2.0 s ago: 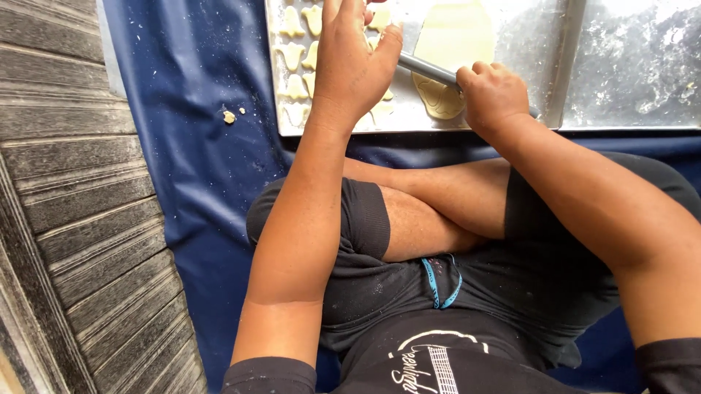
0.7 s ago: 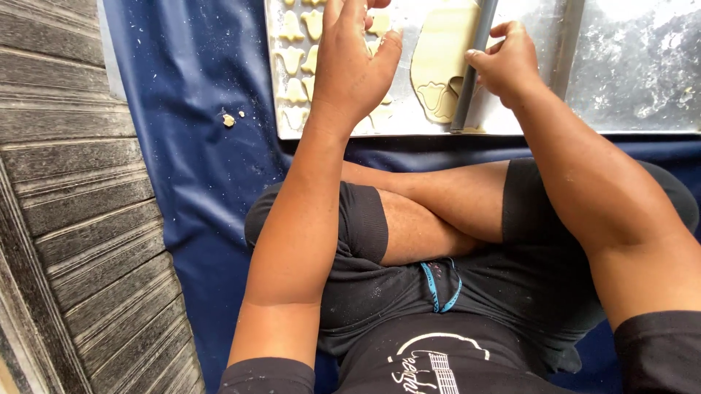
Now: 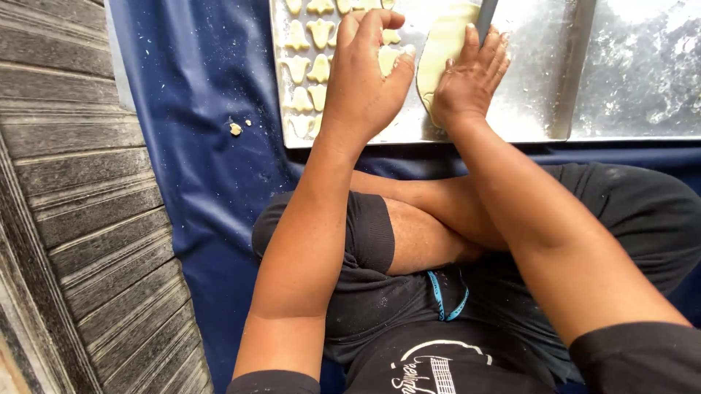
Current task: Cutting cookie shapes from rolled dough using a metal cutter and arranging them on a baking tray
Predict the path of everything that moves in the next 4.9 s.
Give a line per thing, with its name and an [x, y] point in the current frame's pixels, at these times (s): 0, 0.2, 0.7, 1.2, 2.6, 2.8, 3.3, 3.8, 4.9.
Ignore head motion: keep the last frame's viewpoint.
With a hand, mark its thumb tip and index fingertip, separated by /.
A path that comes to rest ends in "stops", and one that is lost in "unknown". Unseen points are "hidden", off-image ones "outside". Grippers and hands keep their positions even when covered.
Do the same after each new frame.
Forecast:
gray rolling pin: [473, 57] [473, 59] [483, 64] [484, 62] [507, 64] [504, 66] [512, 65] [458, 50] [351, 59]
bell-shaped metal cookie cutter: [460, 94] [460, 94] [460, 94] [460, 94] [460, 94] [460, 94] [460, 94] hidden [499, 57]
left hand: [406, 60]/[400, 25] [414, 62]/[407, 23] [414, 64]/[407, 22] [416, 59]/[407, 16] [409, 59]/[401, 22] [407, 61]/[400, 21] [410, 60]/[402, 23] [428, 56]/[410, 19] [350, 14]/[352, 14]
right hand: [451, 67]/[473, 28] [443, 60]/[475, 23] [472, 61]/[511, 29] [471, 64]/[511, 29] [508, 56]/[538, 38] [501, 60]/[530, 35] [498, 74]/[532, 53] [460, 46]/[489, 6] [502, 77]/[514, 51]

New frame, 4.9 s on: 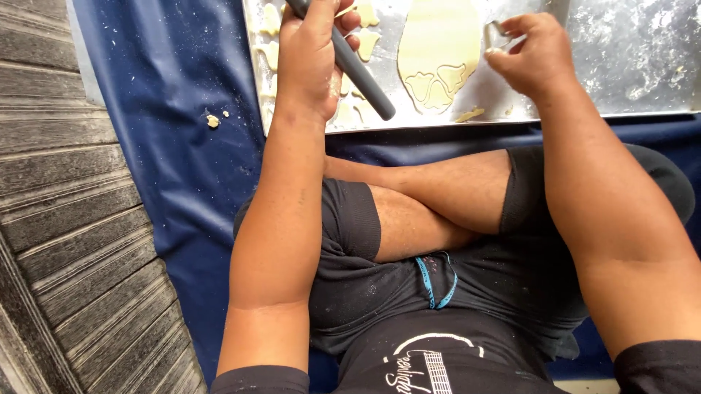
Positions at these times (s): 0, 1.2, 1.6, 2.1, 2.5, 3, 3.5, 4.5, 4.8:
bell-shaped metal cookie cutter: [492, 36] [462, 57] [449, 49] [440, 52] [425, 53] [485, 25] [460, 50] [466, 53] [465, 55]
right hand: [495, 57]/[506, 29] [467, 73]/[467, 44] [491, 49]/[472, 18] [447, 63]/[432, 37] [440, 64]/[418, 29] [489, 39]/[485, 9] [476, 51]/[466, 27] [488, 40]/[477, 25] [486, 44]/[482, 28]

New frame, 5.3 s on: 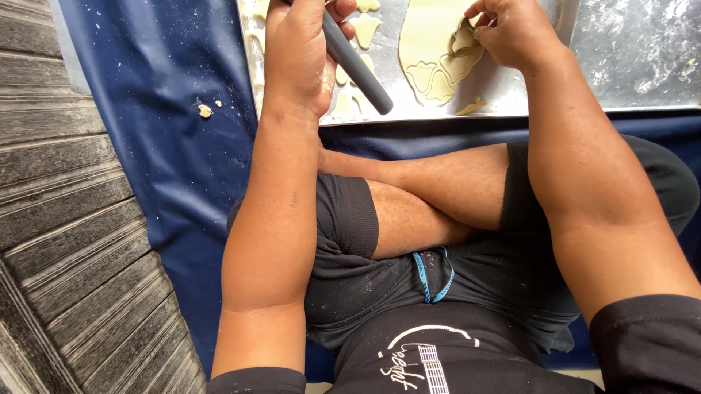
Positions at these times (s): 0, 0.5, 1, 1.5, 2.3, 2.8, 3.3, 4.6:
gray rolling pin: [332, 35] [331, 35] [331, 35] [327, 32] outside [374, 10] [434, 35] [428, 39]
bell-shaped metal cookie cutter: [466, 36] [465, 37] [467, 36] [466, 31] [463, 25] stops
left hand: outside outside outside outside outside outside [381, 52]/[381, 32] [397, 67]/outside
right hand: [483, 34]/[469, 18] [486, 37]/[472, 19] [490, 38]/[477, 18] [480, 15]/[487, 6] outside [425, 54]/[416, 22] [485, 39]/[479, 23] [439, 67]/outside

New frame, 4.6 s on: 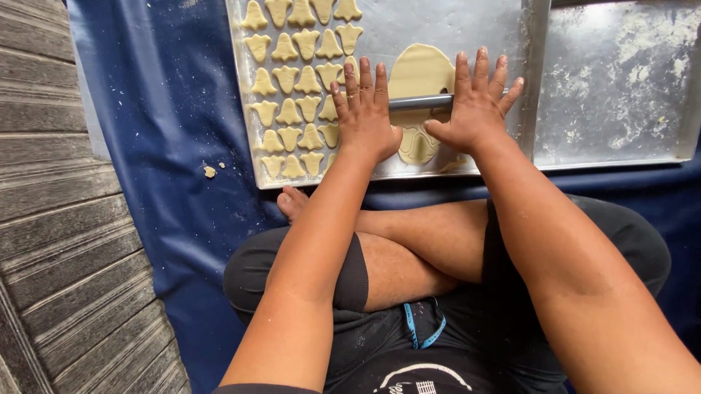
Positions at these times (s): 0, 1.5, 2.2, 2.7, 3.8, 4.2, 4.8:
gray rolling pin: [422, 102] [427, 87] [438, 89] [432, 72] [299, 21] [297, 21] [298, 28]
bell-shaped metal cookie cutter: [441, 102] [441, 102] [441, 102] [441, 102] [513, 53] [482, 63] [476, 60]
left hand: [393, 125]/[376, 65] [401, 106]/[387, 39] [394, 112]/[394, 51] [363, 65]/[362, 65] [336, 69]/[345, 63] [335, 67]/[342, 58] [330, 66]/[342, 59]
right hand: [432, 126]/[465, 56] [433, 121]/[465, 35] [456, 144]/[473, 67] [510, 84]/[535, 35] [506, 59]/[516, 43] [480, 79]/[480, 37] [493, 62]/[476, 27]

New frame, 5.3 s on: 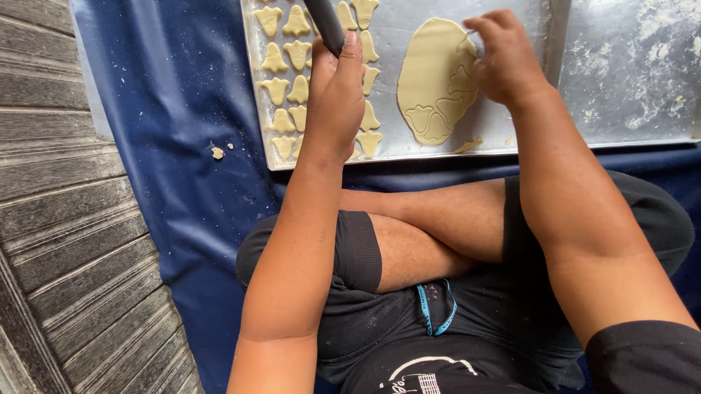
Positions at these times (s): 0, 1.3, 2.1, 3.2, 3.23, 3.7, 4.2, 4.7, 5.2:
gray rolling pin: [318, 7] [322, 12] [322, 16] [329, 29] [329, 30] [331, 32] [334, 38] [335, 41] [337, 43]
bell-shaped metal cookie cutter: [472, 46] [461, 41] [433, 63] [456, 56] stops
right hand: [490, 62]/[470, 23] [461, 52]/[462, 26] [455, 76]/[428, 34] [485, 69]/[481, 39] [483, 70]/[477, 36] [473, 74]/[468, 37] [475, 75]/[465, 37] [486, 71]/[483, 53] [481, 68]/[482, 50]

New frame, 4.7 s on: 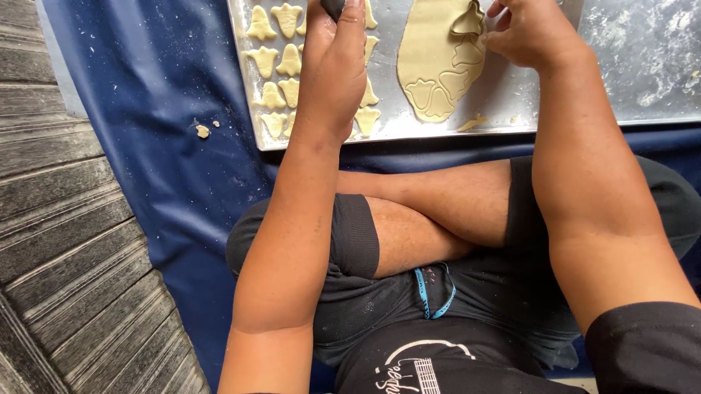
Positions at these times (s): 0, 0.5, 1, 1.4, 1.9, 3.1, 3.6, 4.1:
gray rolling pin: [332, 3] [334, 6] [335, 7] [334, 8] [335, 10] [332, 8] outside outside
left hand: [352, 9]/outside [353, 10]/[365, 1] [355, 13]/outside [355, 12]/outside [355, 11]/outside [352, 8]/[364, 3] outside [375, 31]/[358, 28]
right hand: [495, 42]/[493, 21] [490, 39]/[492, 17] [487, 42]/[493, 23] [485, 43]/[492, 26] [484, 42]/[492, 27] [512, 17]/[514, 16] outside outside

